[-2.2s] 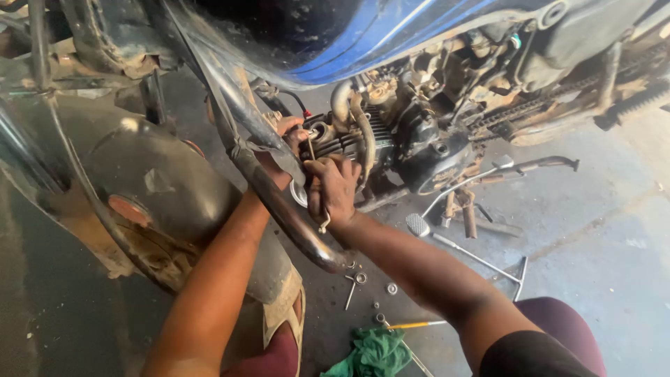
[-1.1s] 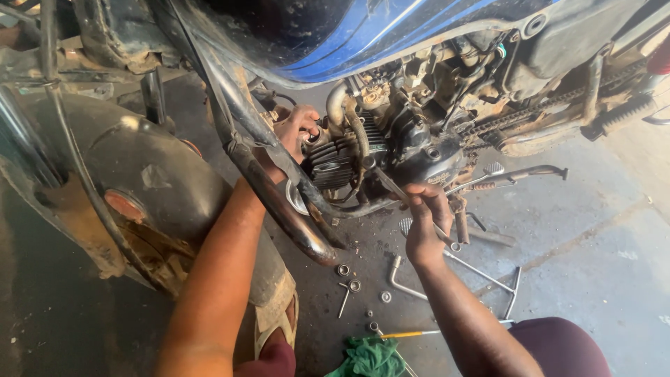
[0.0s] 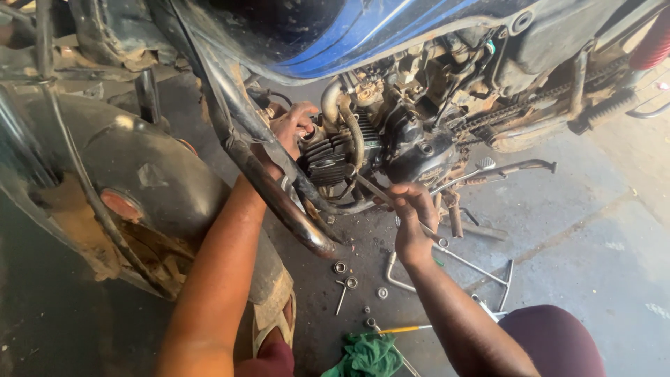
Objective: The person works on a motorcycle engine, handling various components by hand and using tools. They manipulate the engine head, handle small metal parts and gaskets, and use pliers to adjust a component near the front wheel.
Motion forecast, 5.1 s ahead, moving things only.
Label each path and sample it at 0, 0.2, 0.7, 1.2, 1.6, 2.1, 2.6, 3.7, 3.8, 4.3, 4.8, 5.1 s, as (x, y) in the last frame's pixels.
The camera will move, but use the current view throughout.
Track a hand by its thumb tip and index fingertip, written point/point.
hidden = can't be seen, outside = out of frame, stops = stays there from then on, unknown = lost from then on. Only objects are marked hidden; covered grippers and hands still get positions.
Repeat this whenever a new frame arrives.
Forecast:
double-ended ring spanner: (398, 207) (407, 212) (443, 229) (466, 251) (449, 239) (407, 268) (457, 258) outside outside outside outside (465, 371)
green rag: (368, 356) (368, 356) (368, 356) (344, 332) (363, 358) outside stops
left hand: (297, 136)/(312, 108) (287, 138)/(296, 116) (286, 254)/(284, 234) (357, 332)/(351, 327) (356, 350)/(357, 348) (367, 370)/(360, 363) (356, 294)/(348, 283) (286, 122)/(295, 119) (284, 122)/(292, 120) (274, 119)/(290, 120) (284, 121)/(290, 122) (294, 117)/(292, 103)
right hand: (401, 198)/(396, 190) (409, 205)/(405, 198) (444, 223)/(440, 217) (460, 240)/(454, 233) (458, 243)/(445, 234) (410, 263)/(395, 262) (462, 253)/(449, 247) (469, 373)/(456, 362) outside/(454, 365) outside/(458, 372) outside/(456, 365) (466, 365)/(453, 350)

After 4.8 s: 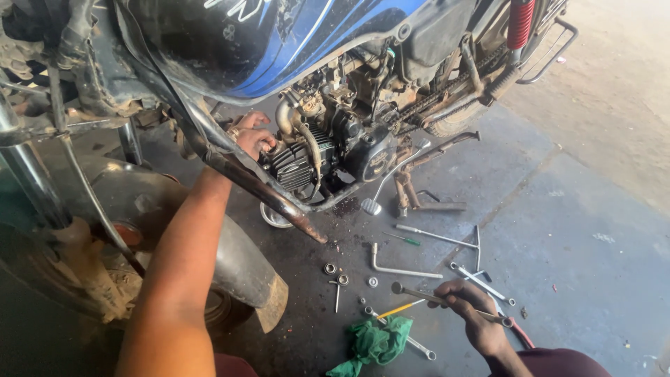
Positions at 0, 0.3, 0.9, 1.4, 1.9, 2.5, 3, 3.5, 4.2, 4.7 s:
double-ended ring spanner: (452, 305) (448, 298) (450, 296) (454, 298) (450, 294) (430, 249) (429, 231) (337, 52) (430, 183) (356, 170)
left hand: (266, 144)/(270, 143) (273, 140)/(269, 130) (264, 148)/(273, 132) (268, 146)/(272, 131) (260, 144)/(268, 133) (251, 229)/(252, 220) (262, 284)/(220, 276) (250, 303)/(214, 294) (253, 268)/(246, 237) (303, 226)/(300, 218)
right hand: (452, 300)/(440, 295) (447, 293)/(436, 286) (450, 291)/(438, 285) (454, 293)/(442, 286) (449, 290)/(438, 283) (433, 244)/(426, 239) (437, 239)/(428, 221) (304, 42)/outside (407, 194)/(404, 163) (486, 214)/(477, 219)

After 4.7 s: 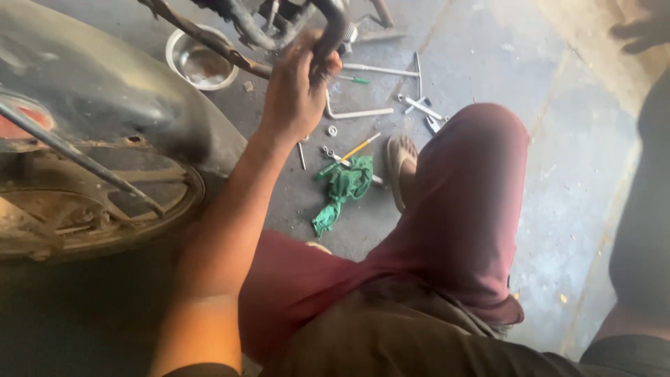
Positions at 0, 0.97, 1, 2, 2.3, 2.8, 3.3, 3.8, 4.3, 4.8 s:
left hand: (334, 63)/(331, 51) outside outside outside outside outside outside outside outside outside
right hand: (613, 19)/(557, 35) outside outside outside outside outside outside outside outside outside

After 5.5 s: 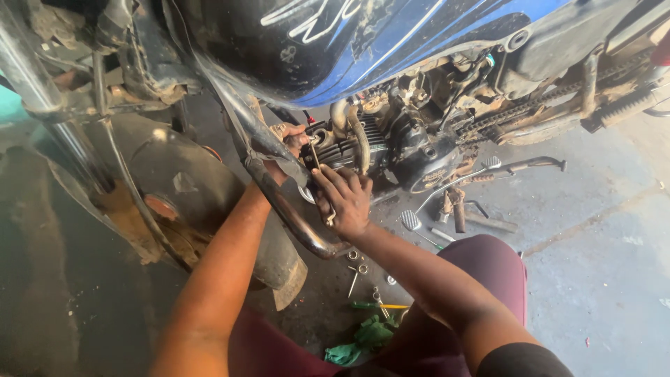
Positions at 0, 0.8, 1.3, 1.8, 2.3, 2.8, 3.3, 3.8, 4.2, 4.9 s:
double-ended ring spanner: (321, 178) (382, 170) (401, 170) (385, 178) (373, 175) (379, 169) (380, 174) (340, 179) (334, 178) (326, 185)
left hand: (299, 136)/(301, 126) (304, 150)/(319, 143) (318, 145)/(323, 146) (313, 147)/(322, 147) (308, 142)/(318, 137) (310, 149)/(325, 138) (306, 144)/(321, 139) (302, 127)/(303, 125) (303, 146)/(304, 136) (306, 142)/(306, 133)
right hand: (323, 193)/(316, 170) (390, 174)/(377, 161) (415, 175)/(399, 162) (396, 183)/(383, 170) (386, 180)/(371, 172) (394, 174)/(380, 165) (393, 178)/(380, 170) (354, 192)/(339, 175) (340, 193)/(329, 173) (326, 196)/(326, 176)

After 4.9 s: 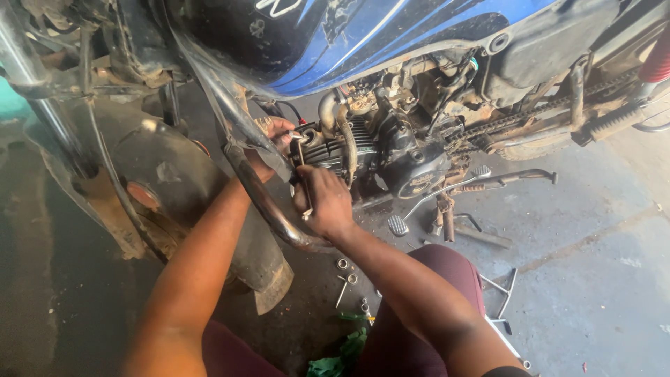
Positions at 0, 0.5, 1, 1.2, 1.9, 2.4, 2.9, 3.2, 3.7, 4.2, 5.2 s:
double-ended ring spanner: (305, 176) (306, 165) (323, 113) (322, 108) (318, 118) (307, 168) (301, 178) (312, 165) (372, 159) (368, 163) (316, 173)
left hand: (289, 135)/(289, 127) (289, 139)/(288, 131) (287, 136)/(293, 128) (287, 137)/(292, 125) (290, 137)/(291, 129) (288, 134)/(291, 128) (283, 134)/(289, 127) (279, 135)/(288, 127) (290, 146)/(308, 135) (292, 143)/(306, 141) (291, 136)/(292, 130)
right hand: (304, 187)/(305, 167) (307, 168)/(303, 157) (317, 105)/(327, 104) (318, 107)/(325, 100) (318, 120)/(320, 113) (305, 177)/(299, 156) (296, 193)/(296, 162) (317, 169)/(309, 154) (383, 159)/(366, 146) (377, 164)/(365, 151) (322, 178)/(306, 162)

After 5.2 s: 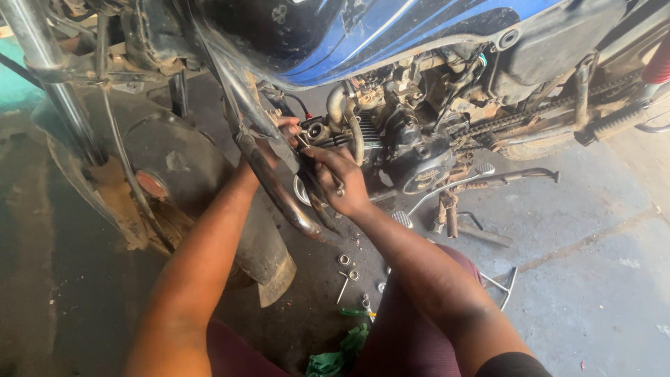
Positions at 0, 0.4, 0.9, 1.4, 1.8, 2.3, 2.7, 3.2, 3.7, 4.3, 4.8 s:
double-ended ring spanner: (319, 162) (319, 160) (313, 163) (320, 148) (327, 141) (322, 146) (314, 160) (309, 169) (370, 146) stops
left hand: (295, 127)/(296, 122) (298, 125)/(302, 121) (294, 124)/(301, 121) (297, 120)/(301, 119) (296, 119)/(303, 119) (299, 121)/(303, 122) (296, 122)/(302, 122) (296, 123)/(304, 123) (297, 128)/(310, 126) (300, 133)/(312, 132) (303, 130)/(312, 131)
right hand: (324, 168)/(310, 151) (324, 169)/(310, 149) (313, 176)/(305, 151) (320, 148)/(315, 139) (331, 136)/(323, 129) (328, 152)/(315, 141) (315, 168)/(306, 151) (302, 178)/(300, 156) (374, 146)/(359, 136) (386, 145)/(368, 134) (385, 147)/(367, 136)

